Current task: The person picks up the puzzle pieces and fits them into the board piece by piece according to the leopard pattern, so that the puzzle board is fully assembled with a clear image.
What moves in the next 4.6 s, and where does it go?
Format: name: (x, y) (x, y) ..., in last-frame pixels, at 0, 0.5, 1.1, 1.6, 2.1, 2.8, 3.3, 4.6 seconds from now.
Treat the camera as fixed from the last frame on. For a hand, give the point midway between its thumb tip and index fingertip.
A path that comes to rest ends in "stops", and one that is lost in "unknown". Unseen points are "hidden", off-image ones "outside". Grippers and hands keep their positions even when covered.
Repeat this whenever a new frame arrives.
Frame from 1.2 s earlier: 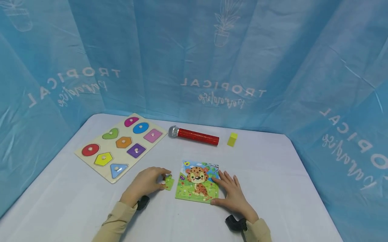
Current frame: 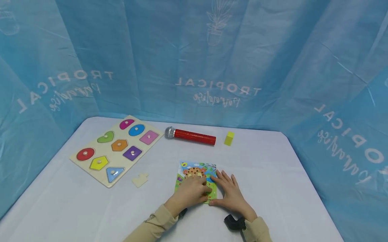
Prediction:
green jigsaw piece with cream back: (140, 180) (140, 180) (140, 180) (151, 179) (162, 178) (166, 177) (162, 175) (181, 191)
left hand: (205, 194) (205, 193) (172, 176) (146, 175) (156, 168) (166, 176) (159, 167) (181, 191)

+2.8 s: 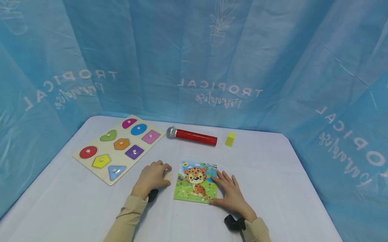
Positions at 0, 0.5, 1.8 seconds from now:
green jigsaw piece with cream back: (167, 176) (163, 174) (182, 190)
left hand: (167, 175) (160, 166) (182, 191)

